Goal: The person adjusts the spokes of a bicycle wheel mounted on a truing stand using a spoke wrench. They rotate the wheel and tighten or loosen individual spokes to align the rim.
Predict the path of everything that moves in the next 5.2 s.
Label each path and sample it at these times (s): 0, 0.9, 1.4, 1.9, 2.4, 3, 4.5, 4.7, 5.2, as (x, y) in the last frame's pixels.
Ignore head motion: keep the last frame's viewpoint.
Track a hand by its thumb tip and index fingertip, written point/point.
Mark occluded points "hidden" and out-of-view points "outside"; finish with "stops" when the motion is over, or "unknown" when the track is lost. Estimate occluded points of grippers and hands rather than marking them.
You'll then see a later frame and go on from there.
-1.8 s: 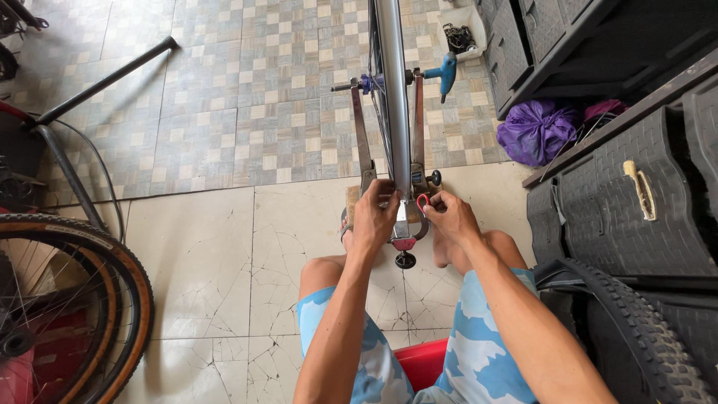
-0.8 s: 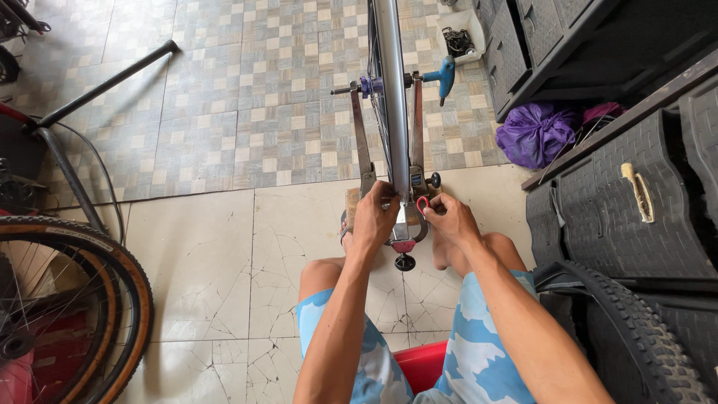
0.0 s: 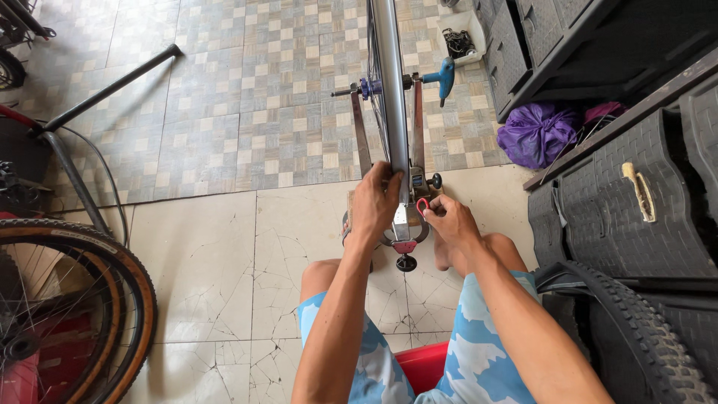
bicycle wheel with purple hub: (389, 88) (388, 88) (388, 89) (388, 89) (385, 89) (365, 98) (368, 104) (373, 102) (366, 107)
red spoke wrench: (423, 206) (423, 206) (423, 208) (422, 209) (423, 199) (406, 191) (393, 199) (395, 200) (407, 195)
left hand: (399, 172)/(393, 174) (395, 166)/(391, 162) (395, 169)/(391, 164) (395, 172)/(387, 163) (387, 181)/(386, 176) (379, 191)/(379, 198) (395, 197)/(389, 204) (400, 190)/(393, 201) (388, 191)/(387, 195)
right hand: (427, 212)/(432, 212) (426, 213)/(432, 211) (426, 214)/(432, 211) (425, 214)/(430, 212) (426, 204)/(429, 203) (409, 196)/(411, 196) (400, 205)/(397, 201) (399, 203)/(396, 199) (408, 198)/(411, 201)

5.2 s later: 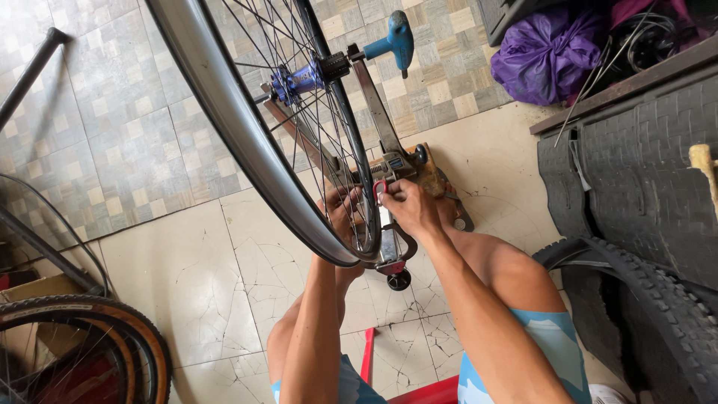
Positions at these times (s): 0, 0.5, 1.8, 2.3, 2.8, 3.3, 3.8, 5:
bicycle wheel with purple hub: (296, 83) (306, 87) (334, 86) (310, 88) (297, 90) (300, 89) (292, 88) (299, 88)
red spoke wrench: (380, 191) (366, 199) hidden (371, 202) (374, 200) (371, 192) (372, 203) (367, 209)
left hand: (356, 191)/(357, 190) (364, 195)/(370, 190) (365, 195)/(364, 194) (376, 204)/(364, 201) (370, 194)/(365, 190) (343, 196)/(339, 212) (362, 215)/(356, 216) (371, 211)/(367, 207)
right hand: (382, 196)/(387, 195) (370, 210)/(376, 201) (378, 211)/(379, 210) (375, 210)/(375, 199) (376, 207)/(373, 196) (376, 198)/(378, 195) (378, 211)/(383, 207) (371, 222)/(374, 215)

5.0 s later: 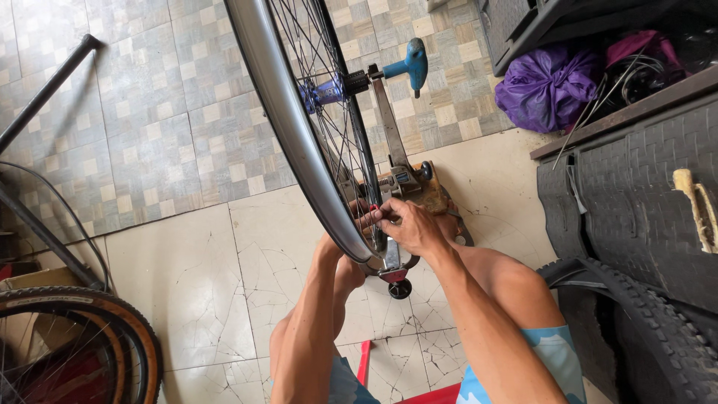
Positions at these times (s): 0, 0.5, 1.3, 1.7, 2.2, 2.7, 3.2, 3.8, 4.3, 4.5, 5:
bicycle wheel with purple hub: (319, 94) (319, 95) (322, 92) (312, 93) (314, 93) (316, 93) (317, 90) (313, 90) (315, 92) (316, 95) (336, 92)
red spoke wrench: (376, 211) (377, 211) (386, 206) (380, 208) (369, 213) (375, 212) (373, 204) (376, 203) (370, 210) (373, 211) (388, 193)
left hand: (379, 214)/(375, 211) (383, 206)/(370, 214) (368, 215)/(367, 219) (365, 207)/(360, 207) (363, 209)/(368, 210) (370, 209)/(365, 210) (342, 196)/(350, 202) (366, 202)/(360, 199) (370, 208)/(357, 221) (374, 208)/(366, 219) (357, 196)/(364, 199)
right hand: (379, 223)/(381, 217) (382, 218)/(381, 215) (387, 213)/(393, 211) (381, 216)/(388, 215) (369, 226)/(375, 216) (376, 223)/(376, 216) (378, 212)/(378, 211) (381, 210)/(384, 209) (376, 220)/(375, 212) (379, 218)/(374, 215) (391, 200)/(389, 197)

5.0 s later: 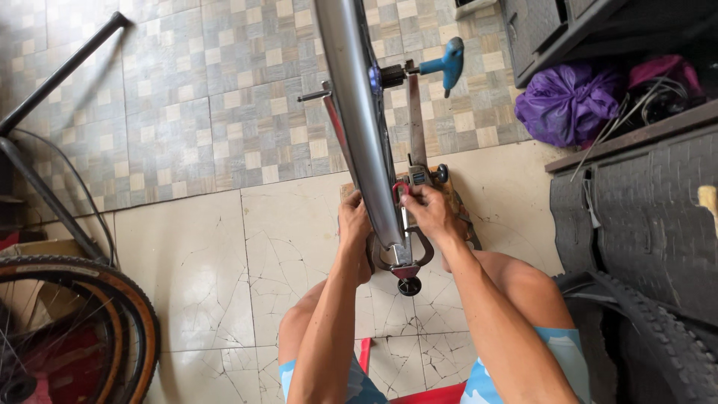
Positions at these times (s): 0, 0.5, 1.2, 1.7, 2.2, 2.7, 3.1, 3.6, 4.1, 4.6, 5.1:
bicycle wheel with purple hub: (359, 88) (341, 85) (347, 86) stops
red spoke wrench: (402, 191) (397, 197) (393, 204) (394, 205) (398, 196) (403, 194) (402, 201) (397, 207) (392, 208) (394, 208) (395, 202)
left hand: (371, 192)/(377, 196) (388, 191)/(387, 187) (395, 206)/(385, 203) (404, 199)/(392, 206) (367, 200)/(366, 206) (380, 217)/(378, 210) (388, 207)/(379, 214) (393, 203)/(376, 205) (391, 208)/(388, 211) (400, 205)/(385, 214) (378, 192)/(378, 208)
right hand: (404, 198)/(402, 195) (399, 205)/(402, 205) (398, 215)/(397, 210) (398, 213)/(394, 209) (400, 204)/(401, 201) (406, 200)/(409, 197) (404, 208)/(409, 207) (394, 218)/(401, 215) (392, 222)/(396, 217) (401, 217)/(398, 211) (400, 212)/(400, 209)

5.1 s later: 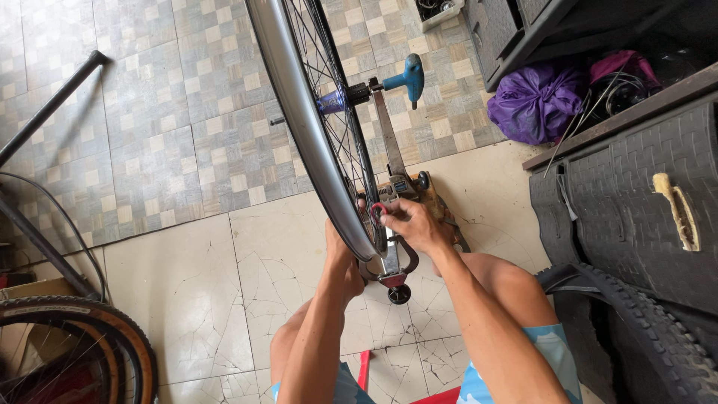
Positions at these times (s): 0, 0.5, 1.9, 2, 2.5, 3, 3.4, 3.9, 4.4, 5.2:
bicycle wheel with purple hub: (323, 103) (319, 99) (331, 105) (334, 103) (345, 98) (345, 99) (339, 102) (330, 104) (332, 100) (321, 104)
red spoke wrench: (378, 211) (376, 211) (389, 209) (389, 210) hidden hidden hidden (388, 213) (388, 203) (403, 192)
left hand: (360, 202)/(362, 218) (365, 205)/(362, 210) (373, 211)/(375, 211) (376, 212)/(374, 211) (372, 206)/(375, 206) (371, 210)/(375, 206) (376, 218)/(377, 220) (387, 210)/(384, 217) (368, 208)/(365, 206) (378, 192)/(373, 183)
right hand: (383, 220)/(383, 218) (378, 219)/(380, 216) (387, 215)/(390, 212) (385, 216)/(389, 213) (380, 219)/(389, 215) (380, 220)/(388, 221) (377, 222)/(384, 220) (388, 221)/(386, 214) (391, 210)/(393, 207) (404, 201)/(408, 197)

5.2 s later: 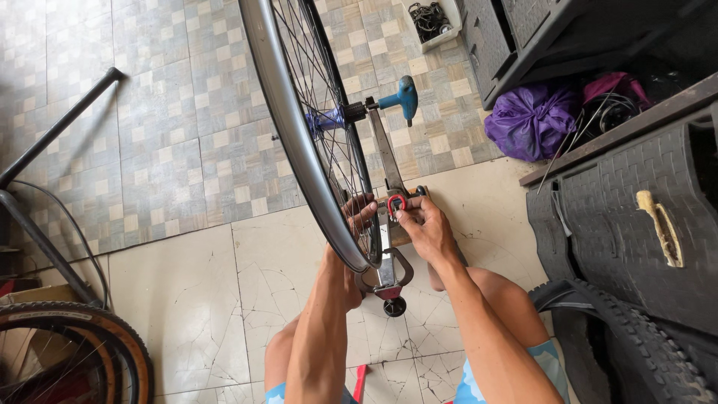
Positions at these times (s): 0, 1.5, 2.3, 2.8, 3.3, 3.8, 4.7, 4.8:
bicycle wheel with purple hub: (321, 120) (322, 153) (321, 144) (318, 151) (319, 142) (319, 146) (323, 134) (320, 131)
red spoke wrench: (397, 204) (403, 247) stops
left hand: (374, 204)/(369, 196) (350, 249)/(341, 234) (358, 261)/(351, 250) (353, 261)/(346, 246) (358, 261)/(351, 250) (357, 264)/(351, 254) (365, 265)/(357, 255) (365, 265)/(357, 255)
right hand: (399, 213)/(402, 209) (407, 255)/(413, 247) stops

